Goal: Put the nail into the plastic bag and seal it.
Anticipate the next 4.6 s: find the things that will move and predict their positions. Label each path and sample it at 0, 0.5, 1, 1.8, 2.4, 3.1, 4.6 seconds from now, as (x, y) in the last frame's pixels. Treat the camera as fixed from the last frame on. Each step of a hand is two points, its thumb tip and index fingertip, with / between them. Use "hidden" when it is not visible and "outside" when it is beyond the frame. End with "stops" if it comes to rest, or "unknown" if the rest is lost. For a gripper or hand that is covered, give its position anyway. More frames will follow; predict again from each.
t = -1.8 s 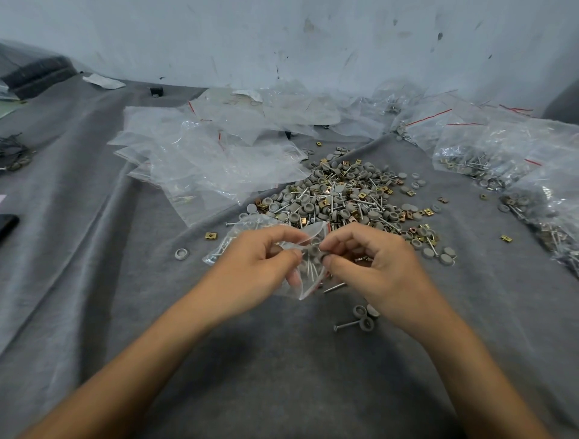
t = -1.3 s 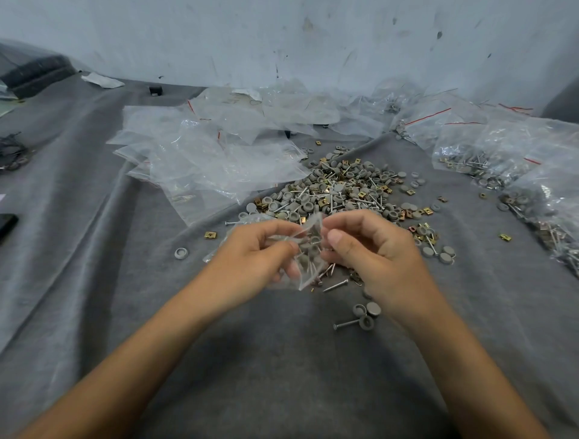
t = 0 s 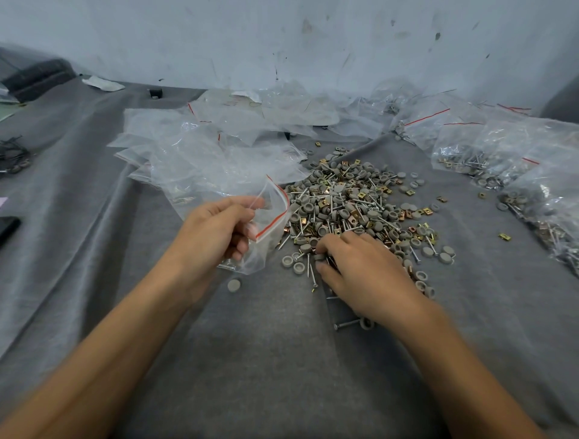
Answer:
clear zip bag with red seal: (258, 228) (277, 239) (289, 252) (280, 241) (253, 225) (203, 193) (287, 242)
left hand: (249, 216)/(267, 206) (266, 224)/(283, 215) (299, 245)/(313, 239) (264, 217)/(281, 210) (240, 205)/(257, 199) (176, 151)/(195, 147) (280, 227)/(291, 220)
right hand: (315, 259)/(316, 248) (322, 246)/(321, 250) (347, 218)/(339, 214) (324, 234)/(322, 226) (303, 264)/(304, 260) (291, 266)/(302, 266) (329, 231)/(320, 221)

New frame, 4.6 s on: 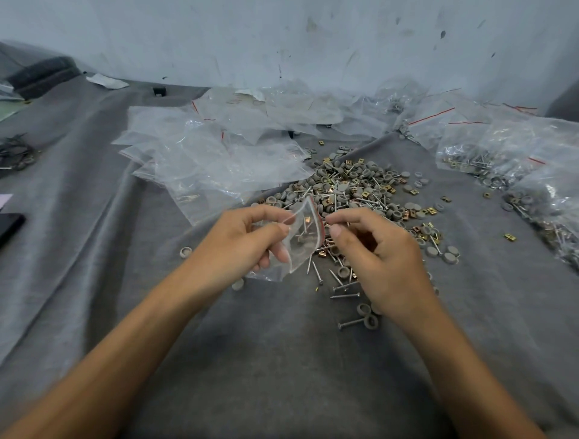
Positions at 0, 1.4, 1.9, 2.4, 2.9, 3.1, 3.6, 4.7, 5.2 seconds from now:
clear zip bag with red seal: (291, 241) (248, 220) (232, 211) (283, 257) (319, 209) hidden hidden (359, 227) hidden
silver nail: (309, 263) (316, 269) (315, 274) hidden hidden hidden hidden hidden hidden
left hand: (284, 226)/(295, 219) (235, 189)/(255, 188) (225, 176)/(239, 177) (297, 229)/(308, 229) (283, 211)/(282, 204) (287, 205)/(284, 201) (332, 245)/(332, 242) (291, 206)/(282, 211) unknown
right hand: (334, 230)/(325, 220) (324, 267)/(317, 263) (321, 277)/(311, 269) (313, 262)/(307, 248) (329, 223)/(341, 216) (348, 212)/(361, 196) (334, 250)/(338, 251) (405, 210)/(405, 214) unknown

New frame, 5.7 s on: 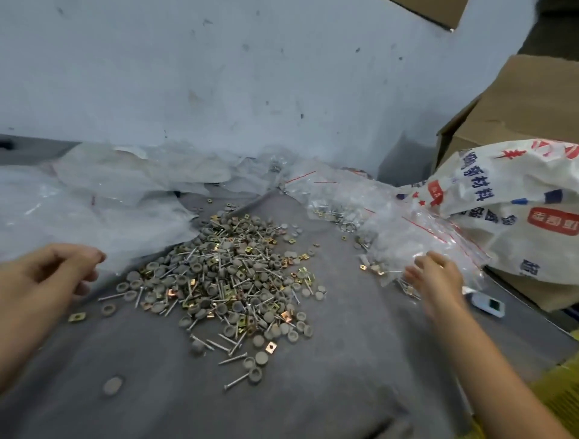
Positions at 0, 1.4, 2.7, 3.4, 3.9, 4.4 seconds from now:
clear zip bag with red seal: hidden (118, 280) (184, 292) (111, 259) (5, 241) (36, 254)

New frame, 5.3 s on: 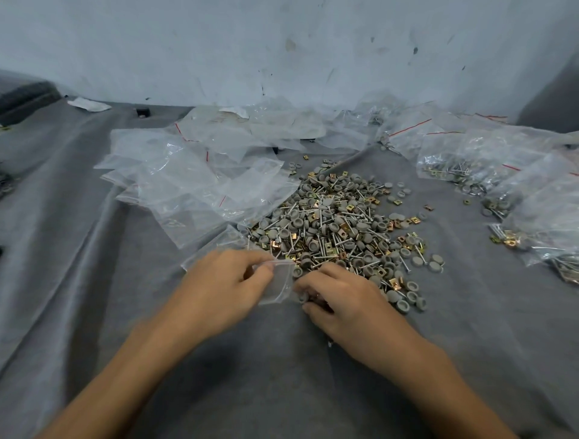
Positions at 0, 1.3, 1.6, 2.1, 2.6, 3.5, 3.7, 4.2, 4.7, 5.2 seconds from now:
clear zip bag with red seal: (253, 267) (257, 262) (260, 264) (266, 267) (267, 267) (270, 273) (258, 262) stops
left hand: (271, 258)/(279, 266) (252, 239)/(266, 236) (257, 243)/(270, 241) (263, 249)/(277, 248) (264, 251)/(279, 249) (269, 253)/(284, 250) (250, 239)/(265, 237) (249, 237)/(264, 237) (249, 239)/(265, 235) (255, 243)/(268, 239)
right hand: (304, 301)/(294, 288) (305, 282)/(305, 271) (298, 284)/(304, 266) (297, 290)/(298, 281) (294, 306)/(296, 299) (287, 278)/(286, 247) (326, 251)/(318, 238) (313, 263)/(303, 235) (306, 270)/(302, 253) (302, 273)/(295, 263)

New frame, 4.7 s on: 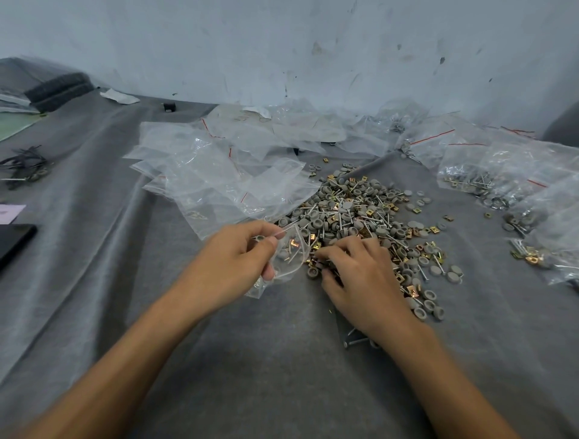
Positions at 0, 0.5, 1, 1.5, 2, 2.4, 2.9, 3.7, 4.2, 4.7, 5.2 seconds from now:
clear zip bag with red seal: (279, 258) (281, 260) (284, 262) (292, 271) (277, 258) (277, 258) (277, 259) (282, 262) (293, 272) (288, 268) (282, 260)
left hand: (272, 235)/(288, 233) (277, 239)/(291, 237) (280, 240)/(293, 239) (293, 253)/(305, 251) (272, 234)/(286, 233) (273, 233)/(287, 232) (274, 235)/(289, 234) (279, 241)/(293, 236) (295, 255)/(308, 254) (290, 250)/(302, 247) (276, 237)/(291, 237)
right hand: (324, 270)/(320, 253) (319, 273)/(313, 263) (339, 252)/(331, 244) (319, 261)/(309, 250) (339, 257)/(332, 251) (317, 280)/(318, 277) (316, 281)/(310, 260) (329, 280)/(323, 266) (321, 270)/(310, 246) (343, 254)/(336, 227) (346, 276)/(346, 268)

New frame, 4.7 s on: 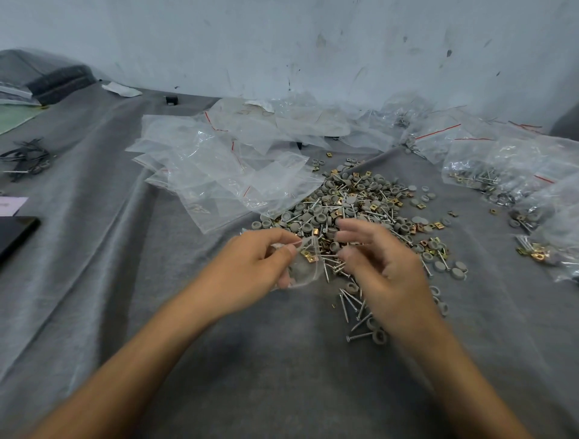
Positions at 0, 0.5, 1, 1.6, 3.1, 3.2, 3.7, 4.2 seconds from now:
clear zip bag with red seal: (291, 262) (285, 254) (286, 255) (288, 257) (286, 257) (280, 256) (228, 210) (191, 186)
left hand: (293, 244)/(306, 241) (279, 231)/(294, 231) (281, 232)/(296, 233) (285, 235)/(299, 236) (281, 233)/(297, 235) (275, 230)/(292, 233) (213, 178)/(232, 185) (175, 126)/(197, 130)
right hand: (347, 248)/(340, 221) (349, 271)/(350, 263) (354, 277)/(349, 264) (356, 273)/(347, 264) (370, 236)/(364, 230) (372, 237)/(366, 230) (365, 240)/(359, 234) (348, 259)/(342, 255)

